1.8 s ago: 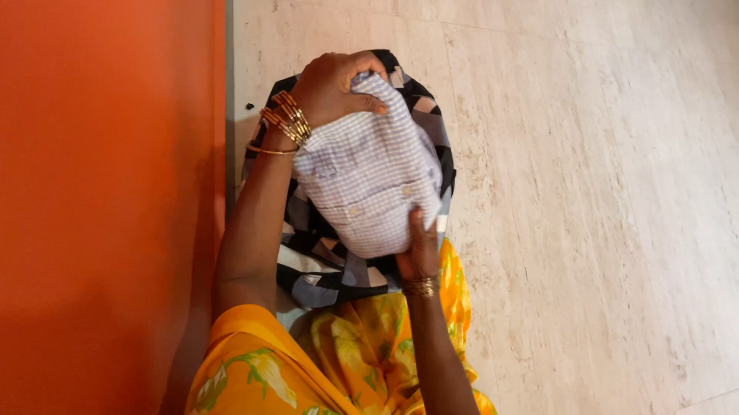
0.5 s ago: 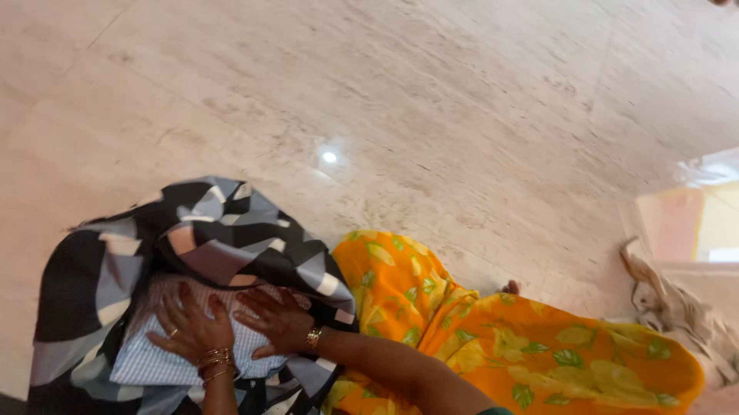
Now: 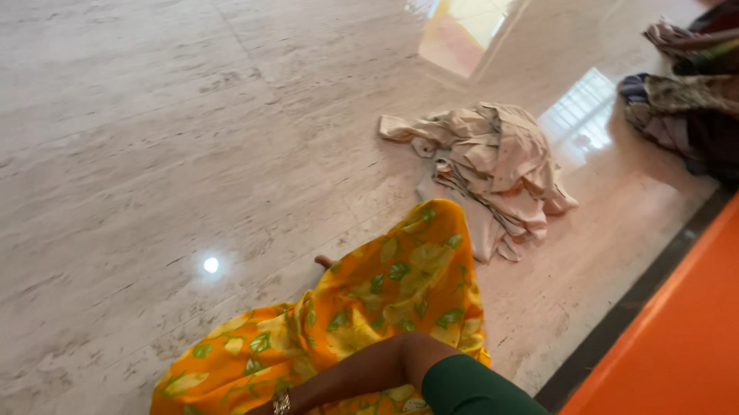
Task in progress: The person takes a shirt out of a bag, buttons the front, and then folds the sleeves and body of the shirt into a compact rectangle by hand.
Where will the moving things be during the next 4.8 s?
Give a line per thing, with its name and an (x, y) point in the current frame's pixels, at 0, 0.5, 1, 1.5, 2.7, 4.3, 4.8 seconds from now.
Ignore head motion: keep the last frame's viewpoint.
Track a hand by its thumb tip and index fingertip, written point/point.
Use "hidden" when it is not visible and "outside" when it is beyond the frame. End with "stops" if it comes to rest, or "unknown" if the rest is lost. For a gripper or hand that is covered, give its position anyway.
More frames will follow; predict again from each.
cream long-sleeved button shirt: (483, 148) (483, 148) (542, 169) (523, 196) (500, 218) (393, 126) (305, 155)
left hand: (169, 379)/(151, 381) (475, 238)/(480, 227) (479, 238)/(478, 237) (475, 243)/(473, 243) (402, 255)/(407, 251) outside outside
right hand: outside (466, 225)/(462, 215) (519, 211)/(523, 214) (500, 264)/(491, 262) (458, 279)/(445, 270) (619, 17)/outside (550, 49)/(563, 13)

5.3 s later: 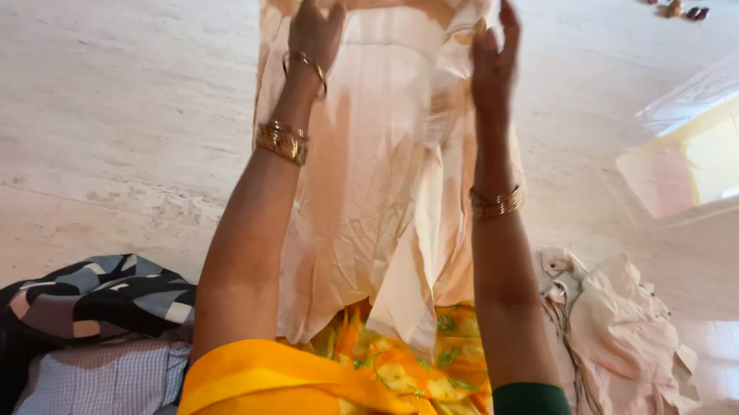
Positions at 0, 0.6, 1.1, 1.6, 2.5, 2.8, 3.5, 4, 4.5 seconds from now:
cream long-sleeved button shirt: (381, 173) (313, 181) (320, 185) (355, 182) (356, 183) (353, 185) (353, 185) (352, 196) (353, 195)
left hand: (339, 10)/outside (316, 249)/(316, 239) (229, 220)/(225, 216) (364, 294)/(361, 274) (367, 271)/(361, 263) (369, 274)/(357, 263) (361, 271)/(357, 265) (358, 269)/(357, 264) (349, 261)/(352, 253)
right hand: (492, 24)/outside (368, 274)/(372, 252) (397, 264)/(394, 261) (387, 271)/(392, 256) (367, 293)/(368, 285) (384, 253)/(394, 250) (421, 228)/(417, 229) (378, 313)/(379, 303) (363, 273)/(374, 257)

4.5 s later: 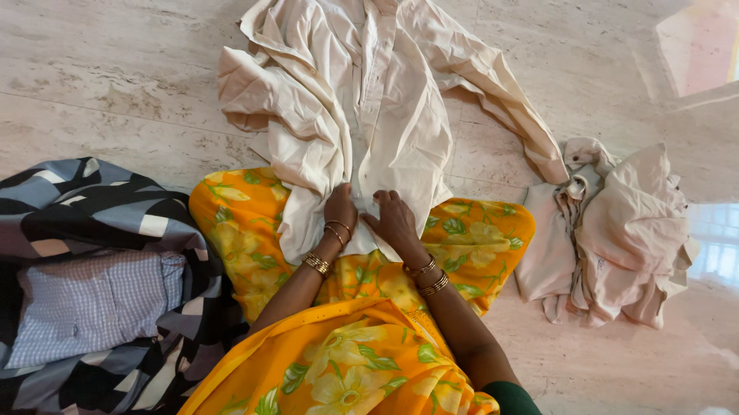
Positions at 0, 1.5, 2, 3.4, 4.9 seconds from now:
left hand: (347, 197)/(350, 187) (367, 204)/(367, 206) (367, 205)/(368, 208) (378, 208)/(374, 214) (382, 195)/(372, 187)
right hand: (364, 215)/(376, 197) (375, 204)/(379, 198) (379, 206)/(382, 201) (379, 213)/(382, 208) (394, 192)/(390, 194)

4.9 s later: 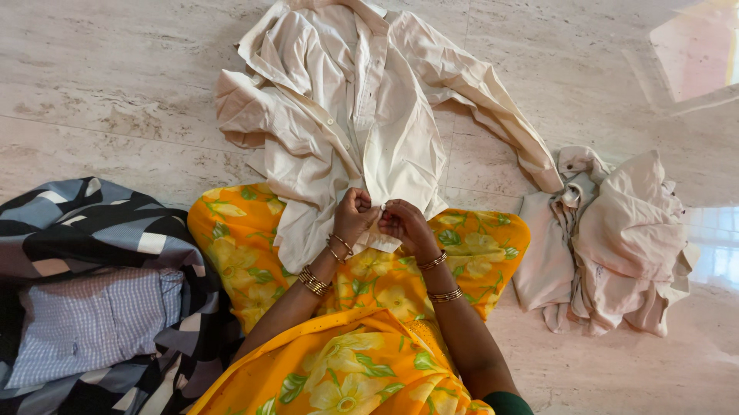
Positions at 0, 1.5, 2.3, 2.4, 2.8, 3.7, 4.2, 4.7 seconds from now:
cream long-sleeved button shirt: (352, 124) (344, 144) (332, 107) (335, 111) (348, 116) (347, 105) (354, 87) (364, 102)
left hand: (380, 207)/(369, 200) (273, 153)/(243, 138) (298, 132)/(280, 105) (325, 171)/(313, 144) (314, 152)/(297, 133) (307, 146)/(292, 126) (342, 221)/(332, 189) (273, 180)/(275, 157)
right hand: (392, 204)/(387, 207) (345, 22)/(345, 17) (359, 70)/(360, 64) (340, 91)/(341, 87) (303, 41)/(307, 42) (369, 128)/(379, 105) (388, 218)/(386, 181) (480, 166)/(473, 158)

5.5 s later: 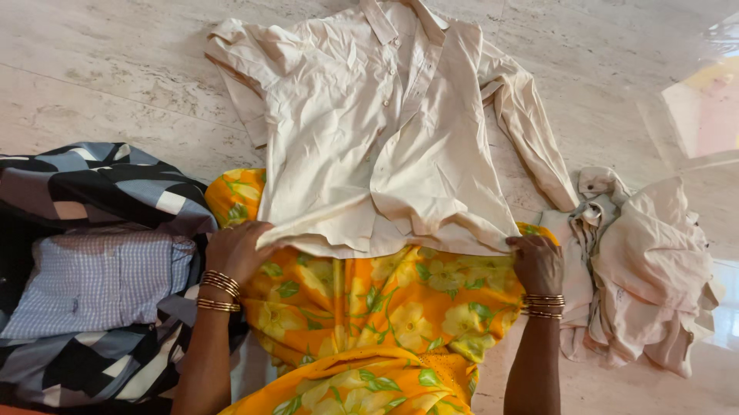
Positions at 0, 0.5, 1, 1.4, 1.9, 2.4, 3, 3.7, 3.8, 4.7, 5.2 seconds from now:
cream long-sleeved button shirt: (379, 138) (371, 148) (379, 159) (371, 158) (375, 162) (367, 155) (372, 159) (368, 152) stops
left hand: (281, 237)/(272, 221) (359, 245)/(354, 240) (370, 270)/(364, 266) (384, 290)/(378, 288) (400, 291)/(399, 287) (400, 255)/(398, 258) (385, 213)/(376, 212) (384, 202)/(383, 201) stops
right hand: (516, 247)/(509, 240) (417, 228)/(415, 220) (392, 276)/(394, 257) (399, 294)/(396, 285) (392, 244)/(404, 244) (393, 207)/(396, 199) (397, 208)/(399, 204) (391, 208)/(400, 196) (392, 207)/(402, 196) (389, 209)/(396, 194) (385, 209)/(396, 192)

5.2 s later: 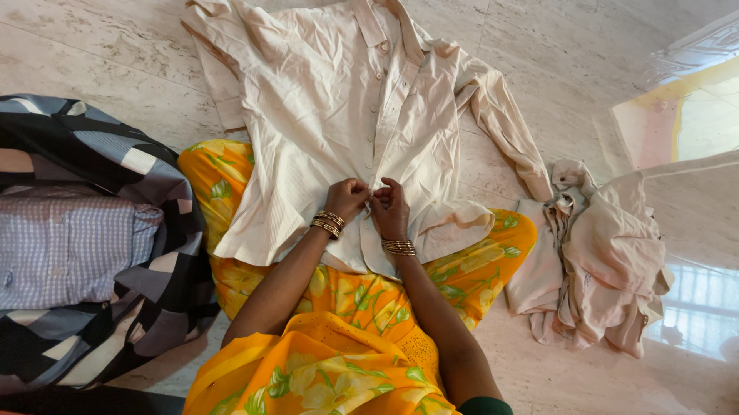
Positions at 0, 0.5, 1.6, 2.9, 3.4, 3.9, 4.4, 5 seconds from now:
cream long-sleeved button shirt: (352, 138) (354, 142) (354, 140) (353, 147) (362, 157) (356, 157) (356, 159) (351, 163)
left hand: (370, 190)/(369, 192) (370, 196)/(361, 184) (368, 196)/(361, 184) (347, 196)/(342, 182) (261, 193)/(252, 190) (254, 197)/(239, 192) (370, 266)/(368, 263) (381, 207)/(376, 208)
right hand: (370, 197)/(382, 180) (376, 198)/(390, 182) (374, 199)/(385, 185) (405, 217)/(414, 202) (451, 233)/(454, 228) (448, 298)/(446, 290) (355, 196)/(369, 194) (375, 198)/(378, 205)

